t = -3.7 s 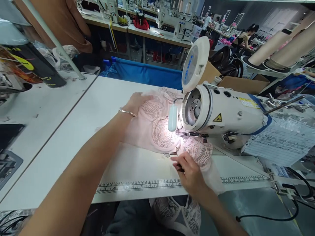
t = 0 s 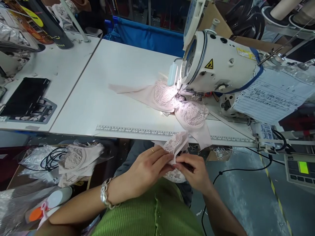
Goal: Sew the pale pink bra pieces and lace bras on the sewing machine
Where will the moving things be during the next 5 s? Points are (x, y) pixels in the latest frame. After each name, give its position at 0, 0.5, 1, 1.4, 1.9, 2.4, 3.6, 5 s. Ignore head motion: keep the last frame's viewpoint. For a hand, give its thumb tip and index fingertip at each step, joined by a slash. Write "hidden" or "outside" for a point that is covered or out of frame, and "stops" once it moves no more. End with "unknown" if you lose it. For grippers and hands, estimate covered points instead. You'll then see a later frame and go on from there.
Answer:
pale pink lace bra: (174, 156) (167, 169) (166, 158) (167, 156) (171, 165) (174, 161) (174, 163) (193, 173)
orange and black thread snips: (189, 165) (190, 172) (200, 160) (198, 155) (183, 158) (192, 154) hidden hidden
left hand: (173, 168)/(176, 161) (160, 154)/(157, 155) (148, 144)/(147, 144) (146, 142)/(145, 143) (172, 158)/(169, 163) (170, 153)/(165, 159) (176, 151)/(174, 157) (169, 164)/(159, 167)
right hand: (174, 163)/(176, 168) (179, 172)/(182, 178) (189, 154)/(192, 160) (188, 150)/(186, 153) (171, 157)/(173, 158) (181, 151)/(181, 154) (178, 149)/(175, 149) (216, 169)/(219, 179)

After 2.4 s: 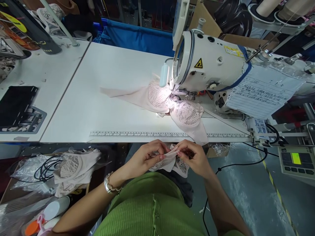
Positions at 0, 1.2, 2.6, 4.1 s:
pale pink lace bra: (171, 162) (171, 164) (191, 172) (161, 150)
orange and black thread snips: (189, 154) hidden hidden (182, 112)
left hand: (166, 154)/(162, 161) (173, 152)/(172, 158) (168, 165)/(157, 169) (160, 108)/(169, 107)
right hand: (177, 151)/(178, 154) (174, 150)/(171, 150) (214, 167)/(217, 176) (187, 109)/(174, 105)

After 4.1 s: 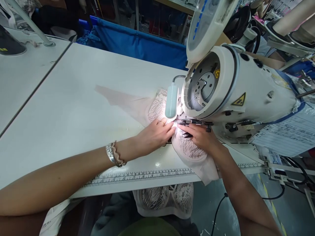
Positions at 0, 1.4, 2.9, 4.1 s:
pale pink lace bra: (175, 131) (175, 132) (164, 133) (165, 130)
orange and black thread snips: (188, 136) (185, 137) (185, 142) (186, 142)
left hand: (161, 132)/(173, 130) (171, 138)/(175, 128) (171, 128)/(170, 132) (171, 130)/(170, 133)
right hand: (193, 132)/(177, 125) (193, 133)/(177, 127) (189, 134)/(173, 130) (186, 133)/(173, 130)

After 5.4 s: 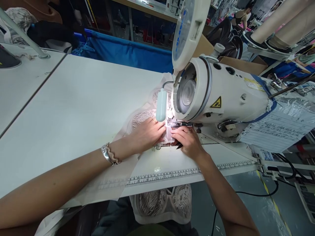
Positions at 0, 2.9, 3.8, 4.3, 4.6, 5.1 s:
pale pink lace bra: (155, 126) (142, 114) outside outside outside outside
orange and black thread snips: (179, 146) hidden (209, 228) (192, 214) (209, 225) (216, 206)
left hand: (164, 133)/(161, 134) (147, 106)/(150, 97) outside outside outside outside/(129, 227)
right hand: (179, 135)/(170, 137) (186, 118)/(185, 121) (191, 228)/outside (176, 227)/(188, 224) outside/(204, 233) (212, 225)/(212, 213)

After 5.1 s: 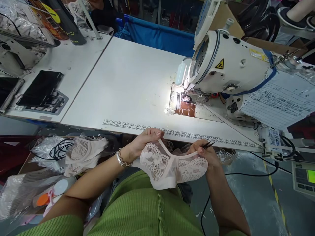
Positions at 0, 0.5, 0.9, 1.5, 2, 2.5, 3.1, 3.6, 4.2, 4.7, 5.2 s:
pale pink lace bra: (171, 168) (175, 163) (173, 162) (170, 159) (169, 160) (170, 155) (171, 154) (173, 158) (178, 162) (180, 161) (182, 159)
orange and black thread snips: (207, 146) (202, 167) (189, 169) (204, 170) (205, 164) (205, 157) (206, 153) (223, 155) (196, 160) (204, 154) (206, 150)
left hand: (164, 135)/(149, 141) (173, 131)/(174, 130) (173, 152)/(174, 154) (163, 143)/(161, 142) (159, 145)/(156, 144) (157, 140)/(153, 141) (155, 137)/(155, 138) (162, 146)/(160, 145) (179, 150)/(174, 156) (178, 150)/(174, 156) (177, 148)/(174, 153)
right hand: (200, 149)/(204, 155) (188, 167)/(191, 175) (181, 159)/(175, 159) (197, 175)/(191, 179) (195, 167)/(193, 172) (193, 154)/(195, 160) (195, 147)/(193, 148) (204, 155)/(207, 161) (184, 161)/(187, 158) (192, 150)/(189, 153) (193, 145)/(199, 150)

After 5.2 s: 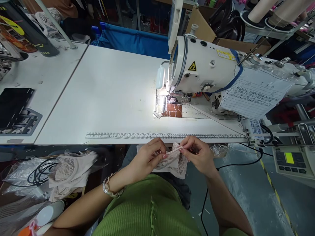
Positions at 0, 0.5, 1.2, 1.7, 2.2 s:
pale pink lace bra: (171, 163) (172, 164) (169, 164) (165, 165) (193, 187)
orange and black thread snips: (193, 150) (189, 151) (184, 150) (186, 170) hidden
left hand: (165, 152)/(163, 157) (175, 151)/(172, 156) (173, 152)/(171, 158) (166, 145)/(172, 145) (174, 184)/(166, 187)
right hand: (181, 147)/(187, 151) (178, 147)/(179, 149) (173, 149)/(174, 147) (178, 176)/(189, 176) (225, 194)/(221, 194)

